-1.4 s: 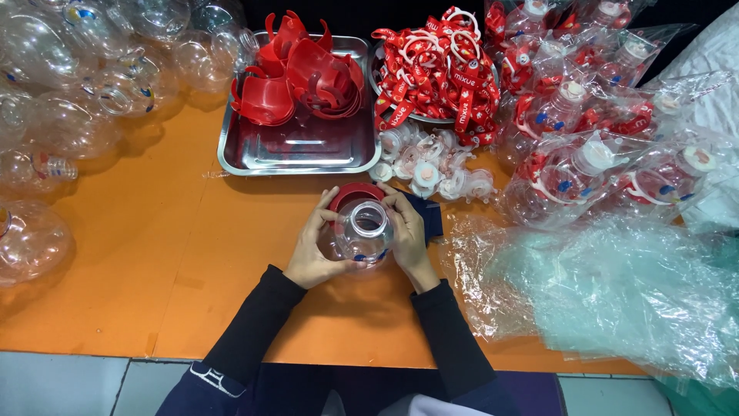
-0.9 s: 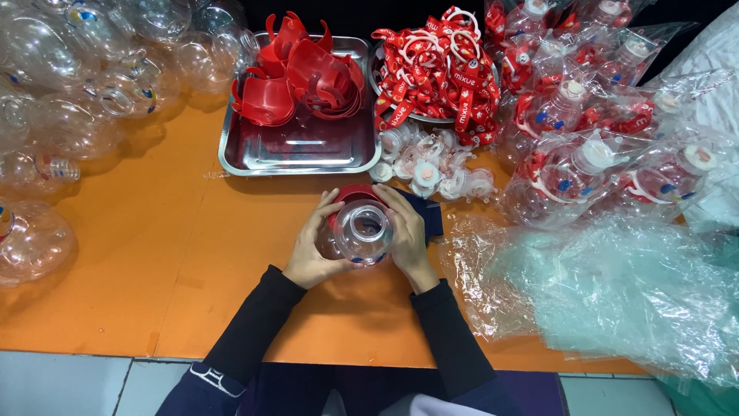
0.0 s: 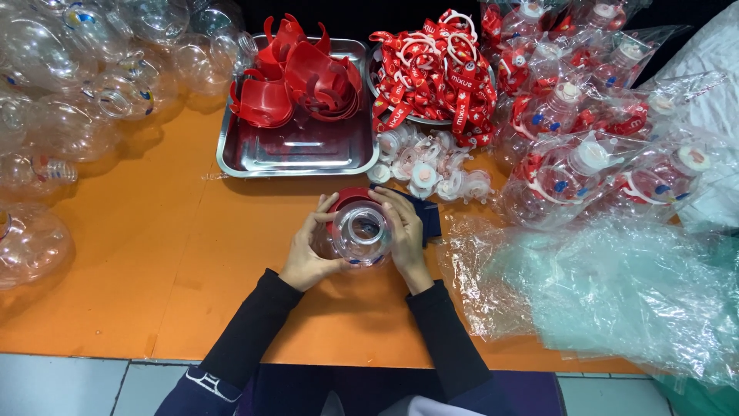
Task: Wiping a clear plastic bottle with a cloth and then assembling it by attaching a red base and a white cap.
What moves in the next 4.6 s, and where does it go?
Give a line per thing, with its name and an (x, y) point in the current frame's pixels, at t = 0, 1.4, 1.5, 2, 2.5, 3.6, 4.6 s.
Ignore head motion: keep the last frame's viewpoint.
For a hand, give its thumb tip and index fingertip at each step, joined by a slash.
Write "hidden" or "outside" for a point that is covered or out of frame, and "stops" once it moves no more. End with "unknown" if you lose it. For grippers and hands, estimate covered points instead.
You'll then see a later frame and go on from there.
clear plastic bottle: (360, 235) (356, 224) (356, 224) (355, 225) (355, 216) (345, 207) (352, 217)
left hand: (360, 264)/(342, 216) (362, 251)/(334, 198) (361, 255)/(338, 202) (364, 259)/(339, 197) (360, 250)/(336, 195) (356, 246)/(324, 189) (373, 221)/(359, 161)
right hand: (389, 207)/(371, 191) (398, 206)/(372, 193) (398, 208)/(373, 196) (403, 210)/(376, 201) (403, 207)/(381, 188) (352, 243)/(369, 194) (421, 174)/(439, 158)

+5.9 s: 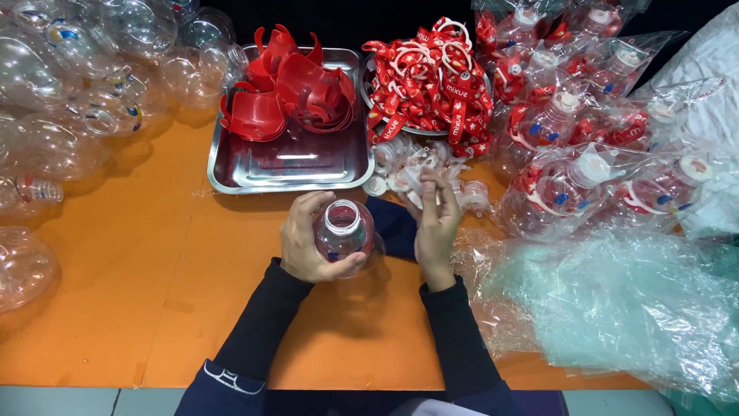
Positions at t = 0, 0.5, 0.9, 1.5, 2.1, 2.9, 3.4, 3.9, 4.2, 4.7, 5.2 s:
clear plastic bottle: (344, 237) (354, 240) (360, 242) stops
white bottle cap: (418, 185) (402, 187) (368, 214) stops
left hand: (364, 254)/(327, 195) (381, 265)/(342, 200) (385, 262)/(350, 207) (389, 266)/(344, 192) (390, 266)/(349, 198) (388, 266)/(360, 205) (389, 263)/(362, 207) (389, 265)/(357, 200) (387, 265)/(337, 191) (388, 269)/(344, 194) (390, 266)/(342, 193)
right hand: (430, 184)/(422, 179) (424, 192)/(420, 177) (373, 229)/(371, 211) (365, 234)/(360, 219) (366, 235)/(359, 221) (366, 235)/(360, 218) (367, 236)/(366, 220) (366, 239)/(366, 228) (364, 237)/(364, 226) (355, 235)/(367, 219) (363, 240)/(365, 226)

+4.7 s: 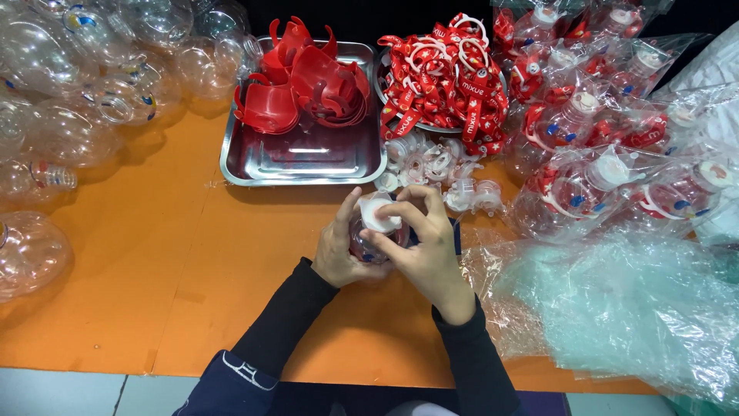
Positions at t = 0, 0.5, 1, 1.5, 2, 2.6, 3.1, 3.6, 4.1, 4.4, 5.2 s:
right hand: (368, 231)/(381, 215) (376, 236)/(378, 222) (363, 228)/(381, 219) (382, 239)/(371, 208) (387, 236)/(371, 211) (382, 238)/(368, 212) (363, 233)/(377, 215) (348, 232)/(380, 213) (361, 232)/(395, 223) (374, 246)/(396, 188) (380, 237)/(365, 200)

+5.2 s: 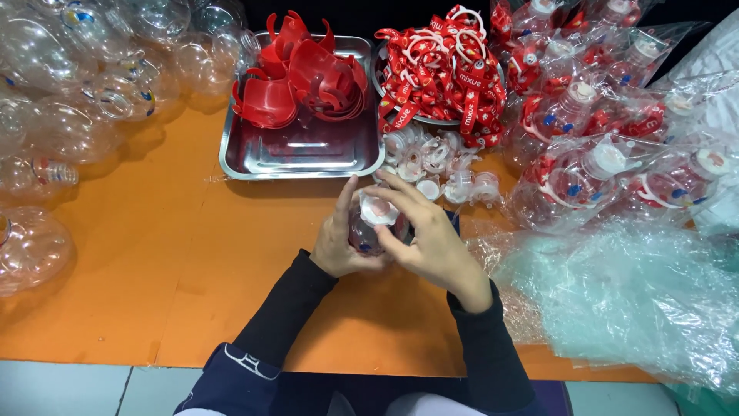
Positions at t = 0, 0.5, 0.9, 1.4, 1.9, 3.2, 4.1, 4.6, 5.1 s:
left hand: (398, 258)/(354, 178) (395, 260)/(350, 179) (401, 257)/(354, 176) (401, 260)/(355, 175) (403, 260)/(356, 178) (400, 257)/(356, 179) (394, 248)/(344, 173) (397, 250)/(348, 173) (360, 252)/(333, 169)
right hand: (377, 228)/(363, 191) (350, 229)/(390, 199) (369, 226)/(375, 193) (372, 228)/(369, 178) (359, 237)/(375, 160) (361, 224)/(385, 168) (360, 222)/(371, 163) (448, 105)/(465, 92) (466, 107)/(469, 94)

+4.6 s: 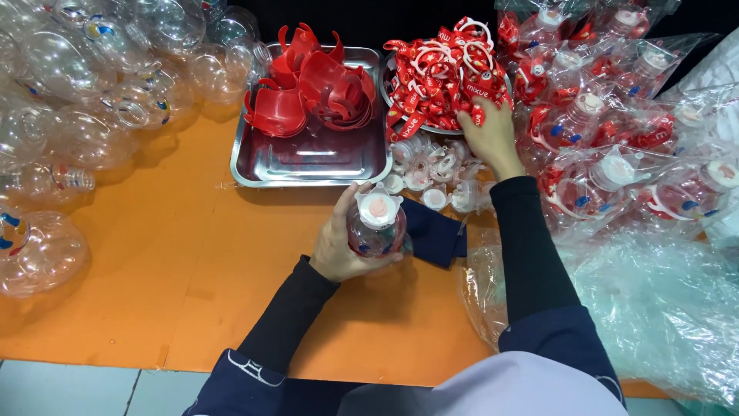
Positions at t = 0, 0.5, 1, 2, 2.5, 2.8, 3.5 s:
red lanyard with white ring: (477, 112) (481, 115) (476, 101) (377, 108) (393, 131) (434, 122) (404, 165)
left hand: (403, 257)/(355, 181) (366, 259)/(341, 177) (396, 158)/(380, 113) (329, 40)/(330, 29) (385, 98)/(383, 69) (373, 117)/(357, 139) (361, 160)/(353, 118)
right hand: (456, 114)/(472, 101) (473, 116)/(477, 103) (500, 78)/(490, 63) (500, 111)/(476, 98) (413, 133)/(409, 154) (472, 103)/(472, 127) (434, 145)/(433, 139)

